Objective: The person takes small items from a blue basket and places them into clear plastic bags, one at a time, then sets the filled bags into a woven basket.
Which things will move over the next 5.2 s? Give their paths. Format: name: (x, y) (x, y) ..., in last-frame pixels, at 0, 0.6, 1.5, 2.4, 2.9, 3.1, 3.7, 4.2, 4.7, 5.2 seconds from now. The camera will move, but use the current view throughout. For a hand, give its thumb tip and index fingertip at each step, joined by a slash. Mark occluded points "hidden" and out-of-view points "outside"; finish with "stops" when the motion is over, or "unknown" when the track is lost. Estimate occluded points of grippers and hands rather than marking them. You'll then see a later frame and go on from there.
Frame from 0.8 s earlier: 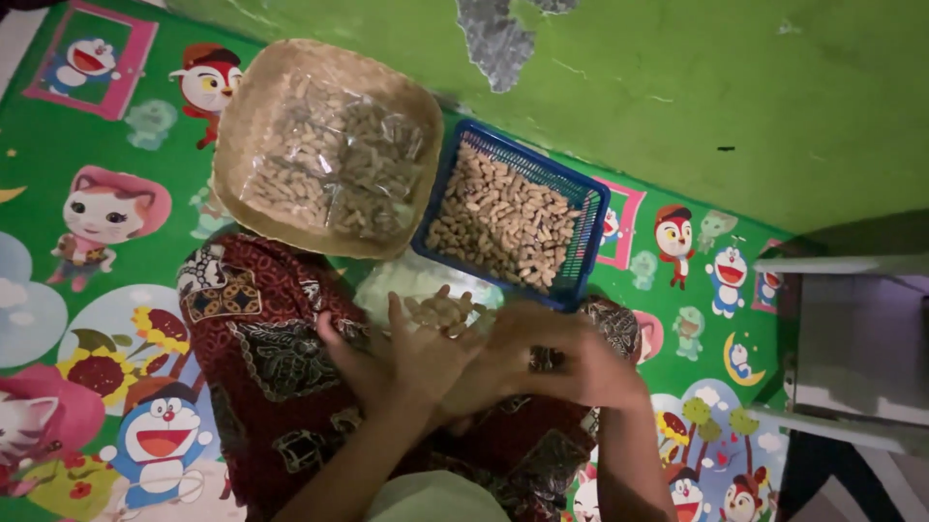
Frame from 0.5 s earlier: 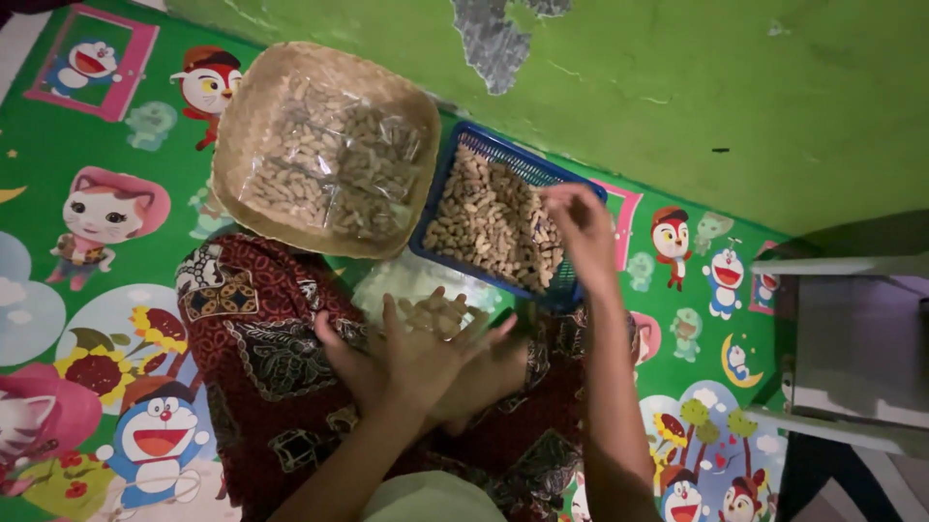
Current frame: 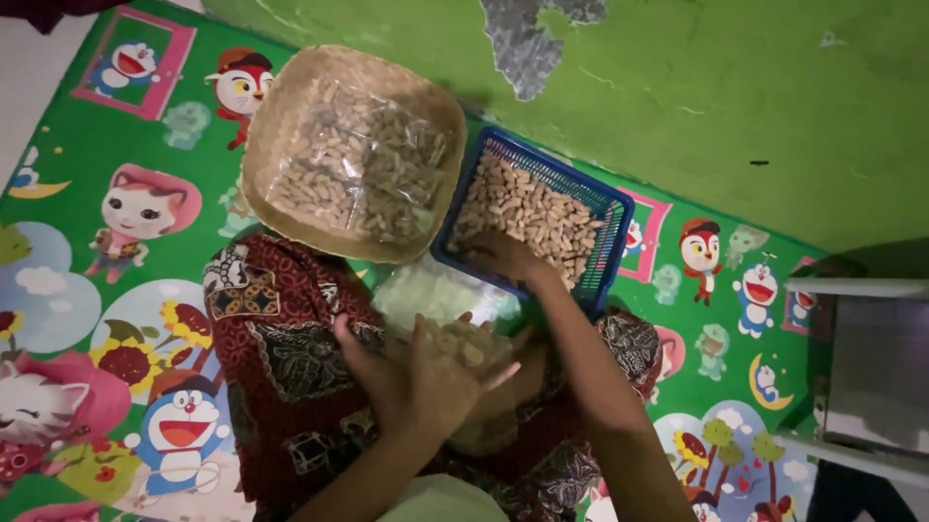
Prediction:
clear plastic bag partly filled with peanuts: (472, 368) (478, 371) (491, 373) (478, 388) (476, 391) (472, 394) (463, 379) (447, 358) (428, 334) (402, 316)
single peanut in shell: hidden hidden (540, 265) (607, 337) (638, 405) (640, 435) hidden hidden hidden hidden
left hand: (417, 318)/(461, 327) (425, 319)/(477, 322) (430, 319)/(361, 303) (417, 330)/(358, 308) (395, 333)/(389, 305) (362, 322)/(454, 283) (356, 318)/(437, 329) (358, 329)/(421, 283) (332, 320)/(394, 276) (333, 285)/(392, 257)
right hand: (469, 259)/(462, 248) (457, 258)/(458, 252) (535, 270)/(538, 266) (599, 354)/(614, 335) (624, 419)/(645, 398) (627, 449)/(645, 423) (590, 503)/(604, 477) (509, 509)/(515, 480) (515, 303)/(517, 258) (454, 251)/(458, 235)

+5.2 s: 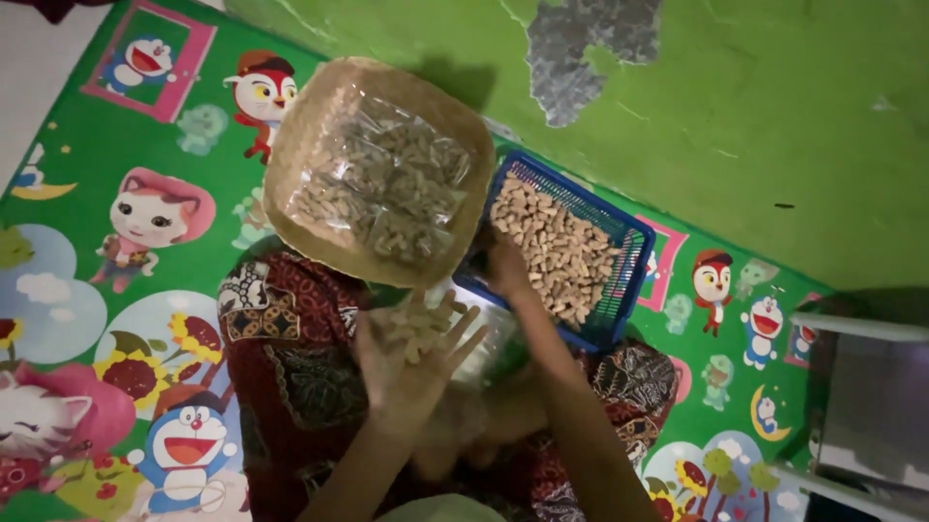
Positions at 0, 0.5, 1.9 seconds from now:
clear plastic bag partly filled with peanuts: (421, 345) (422, 342) (462, 398)
left hand: (352, 311)/(413, 284) (357, 303)/(416, 281) (417, 378)/(438, 345)
right hand: (467, 269)/(472, 253) (489, 267)/(486, 250) (490, 279)/(483, 265)

